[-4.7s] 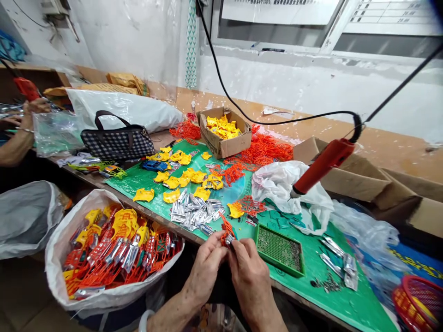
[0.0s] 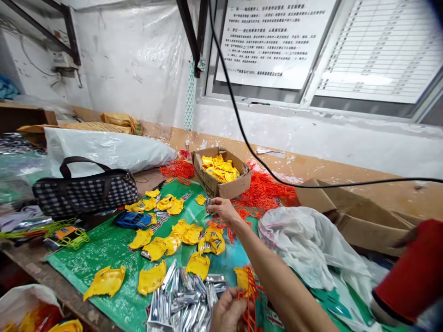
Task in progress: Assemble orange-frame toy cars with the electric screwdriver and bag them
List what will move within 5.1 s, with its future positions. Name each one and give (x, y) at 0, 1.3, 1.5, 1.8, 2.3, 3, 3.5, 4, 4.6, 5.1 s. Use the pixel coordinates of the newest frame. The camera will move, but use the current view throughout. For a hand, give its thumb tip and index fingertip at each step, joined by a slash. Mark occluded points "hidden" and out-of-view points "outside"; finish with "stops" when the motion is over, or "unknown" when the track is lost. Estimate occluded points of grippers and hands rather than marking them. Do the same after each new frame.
silver plastic side piece: (207, 207) outside outside (262, 331) outside stops
silver plastic side piece: hidden hidden hidden hidden hidden (214, 246) (221, 258) outside outside outside
right hand: (205, 207)/(205, 207) outside outside/(256, 326) outside/(253, 312) (206, 261)/(202, 250) (213, 245)/(215, 236) (218, 265)/(219, 263) outside outside (249, 302)/(243, 293)

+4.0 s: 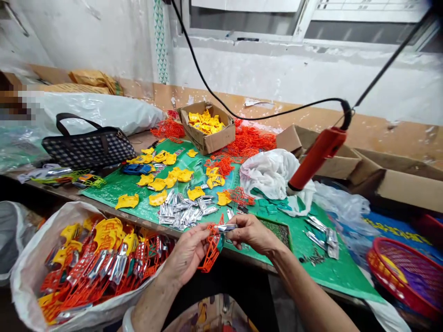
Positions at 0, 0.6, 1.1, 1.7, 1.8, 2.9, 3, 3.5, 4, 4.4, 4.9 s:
orange toy car frame with teal insert: (213, 246) (215, 260) (195, 257) (195, 254) (196, 251) (219, 248) (222, 248) (240, 242) (243, 249) (242, 249) (240, 248)
silver plastic side piece: (227, 227) (234, 225) (224, 218) stops
silver plastic side piece: hidden hidden hidden (203, 180) (209, 184) (224, 250) (226, 251) (244, 264) (248, 272) (248, 272) hidden
left hand: (214, 231)/(216, 224) (215, 245)/(218, 239) (198, 247)/(196, 237) (194, 241)/(196, 233) (195, 239)/(196, 231) (222, 241)/(227, 231) (226, 244)/(230, 233) (236, 272)/(252, 258) (237, 276)/(258, 266) (237, 277)/(258, 270) (238, 275)/(257, 266)
right hand: (226, 236)/(228, 234) (234, 230)/(231, 226) (222, 205)/(219, 202) (201, 182)/(202, 180) (208, 183)/(207, 183) (228, 247)/(231, 243) (229, 248)/(232, 245) (247, 269)/(248, 264) (252, 277)/(256, 273) (250, 277)/(254, 273) (247, 270)/(238, 265)

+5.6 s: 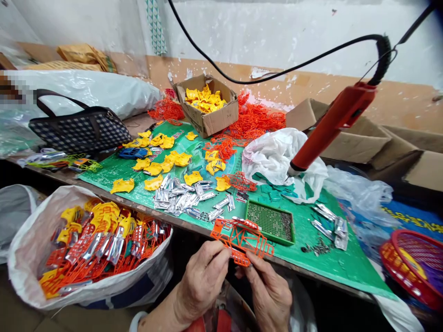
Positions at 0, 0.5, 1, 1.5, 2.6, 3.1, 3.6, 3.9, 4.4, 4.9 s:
orange toy car frame with teal insert: (242, 240) (240, 239) (240, 242) (239, 245) (235, 265) (236, 261) (231, 301) (228, 285) (226, 253) (229, 245)
red electric screwdriver: (332, 126) (332, 126) (332, 126) (332, 126) (332, 126) (332, 126) (332, 126) (332, 126) (329, 129) (296, 160)
silver plastic side piece: hidden hidden hidden hidden hidden hidden (241, 291) (232, 269) (230, 238) (234, 231)
left hand: (221, 258)/(233, 253) (223, 257)/(233, 254) (222, 258)/(232, 260) (223, 258)/(232, 265) (219, 278)/(239, 261) (226, 287)/(232, 294) (238, 306)/(239, 313) (243, 275)/(239, 285) (237, 241)/(241, 247) (239, 233)/(240, 242)
right hand: (244, 268)/(246, 255) (244, 266)/(244, 254) (247, 269)/(240, 259) (247, 272)/(237, 261) (242, 286)/(238, 288) (239, 285)/(235, 291) (237, 294)/(237, 301) (309, 230)/(308, 222) (303, 137)/(310, 128) (263, 170)/(269, 162)

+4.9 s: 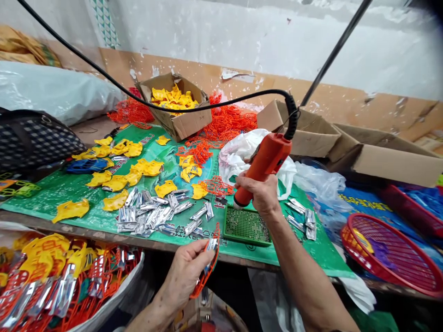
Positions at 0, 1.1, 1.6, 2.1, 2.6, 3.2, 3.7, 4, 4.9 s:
orange toy car frame with teal insert: (207, 265) (211, 262) (212, 261) (211, 265) (212, 263) (211, 264) (210, 259) (211, 258) (211, 250)
red electric screwdriver: (263, 170) (261, 174) (282, 168) (293, 191) (289, 193) (302, 200) (271, 178) (268, 179) (264, 181)
silver plastic side piece: (211, 247) (215, 244) (216, 244) (216, 245) (218, 244) (217, 244) (214, 240) (214, 240) (211, 234)
left hand: (217, 249)/(219, 258) (223, 246)/(226, 248) (224, 247)/(227, 247) (226, 248)/(230, 243) (226, 249)/(232, 246) (224, 248)/(227, 243) (221, 244)/(223, 245) (221, 244)/(222, 246) (218, 235)/(220, 235)
right hand: (236, 178)/(242, 169) (238, 182)/(244, 174) (251, 180)/(257, 169) (249, 210)/(261, 181) (243, 211)/(254, 184) (245, 214)/(257, 188) (243, 186)/(249, 186) (242, 187)/(246, 188) (239, 187)/(245, 187)

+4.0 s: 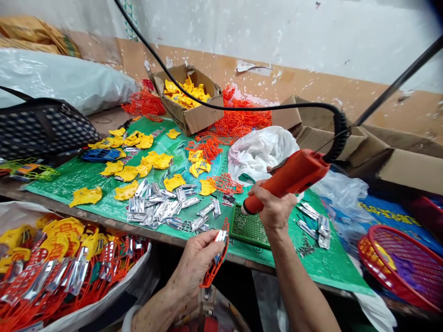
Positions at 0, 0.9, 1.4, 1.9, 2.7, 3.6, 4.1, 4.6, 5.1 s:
red electric screwdriver: (286, 181) (281, 181) (336, 185) (337, 196) (325, 196) (324, 195) (338, 189) (342, 190) (338, 191)
silver plastic side piece: (221, 238) (218, 232) (220, 238) (224, 236) (226, 237) (225, 238) (223, 247) stops
left hand: (228, 243)/(229, 246) (225, 234)/(227, 234) (226, 234)/(222, 239) (231, 236)/(226, 241) (233, 235)/(231, 240) (231, 237)/(229, 240) (229, 238)/(232, 230) (232, 244)/(231, 244) (232, 242)/(230, 245)
right hand: (254, 187)/(258, 188) (250, 187)/(256, 187) (278, 198)/(292, 172) (257, 219)/(267, 192) (247, 218)/(254, 212) (251, 215)/(258, 210) (264, 206)/(268, 207) (264, 207)/(269, 209) (263, 207)/(265, 206)

